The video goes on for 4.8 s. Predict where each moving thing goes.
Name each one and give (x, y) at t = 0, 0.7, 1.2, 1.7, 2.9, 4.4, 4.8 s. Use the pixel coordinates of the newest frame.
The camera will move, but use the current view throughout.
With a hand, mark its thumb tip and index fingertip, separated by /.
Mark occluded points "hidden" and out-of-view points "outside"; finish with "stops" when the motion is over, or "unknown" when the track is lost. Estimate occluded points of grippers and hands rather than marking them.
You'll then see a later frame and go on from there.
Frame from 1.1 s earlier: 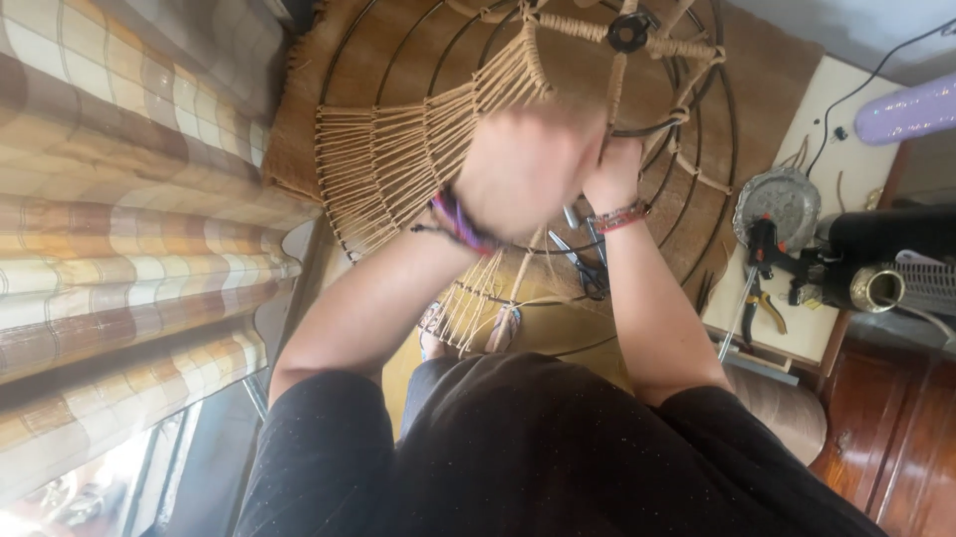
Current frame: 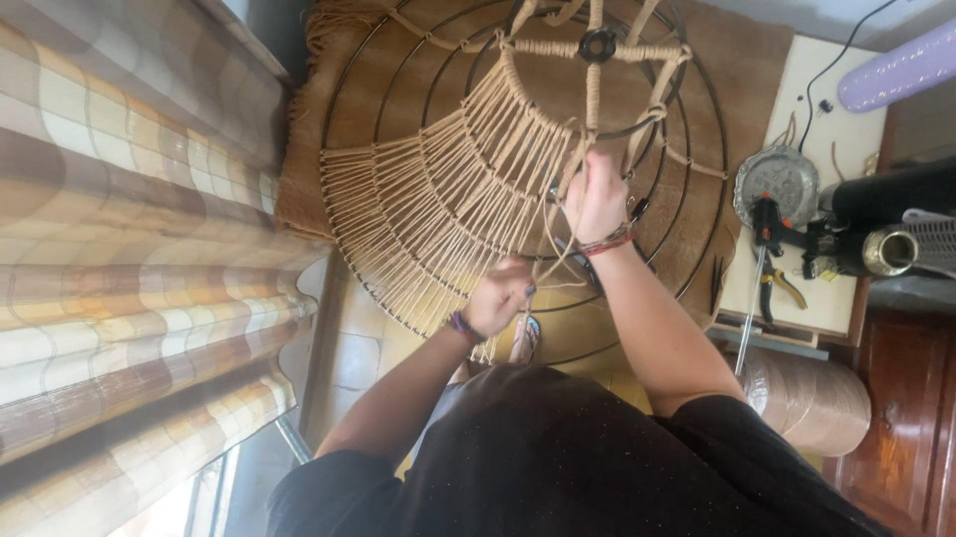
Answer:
tan weaving cord: (559, 257) (613, 334) (550, 288) (589, 234) (563, 257) (547, 261) (598, 245)
left hand: (532, 288)/(529, 299) (538, 301)/(537, 305) (531, 279)/(541, 301) (501, 265)/(502, 291) (518, 283)/(506, 306) (517, 284)/(507, 278) (513, 280)/(503, 276)
right hand: (590, 169)/(583, 160) (675, 315)/(660, 330) (531, 339)/(526, 330) (823, 207)/(775, 171) (559, 336)/(542, 306) (548, 314)/(544, 330) (587, 301)/(566, 310)

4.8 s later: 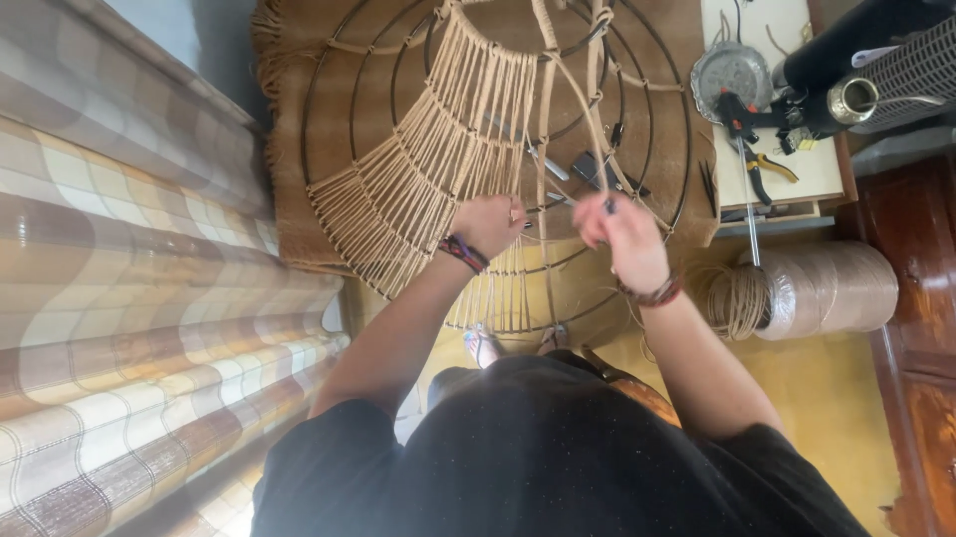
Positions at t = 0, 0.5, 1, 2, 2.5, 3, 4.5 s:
tan weaving cord: (596, 157) (557, 253) (553, 268) (542, 190) (558, 255) (598, 234) (552, 153)
left hand: (528, 221)/(517, 223) (544, 215)/(544, 240) (527, 212)/(528, 241) (536, 223)/(532, 222) (511, 230)/(525, 206) (523, 210)/(527, 172) (554, 113)/(541, 117)
right hand: (603, 207)/(587, 224) (568, 283)/(574, 287) (569, 298)/(577, 306) (579, 235)/(576, 165) (595, 265)/(575, 270) (622, 131)/(582, 121) (560, 117)/(543, 78)

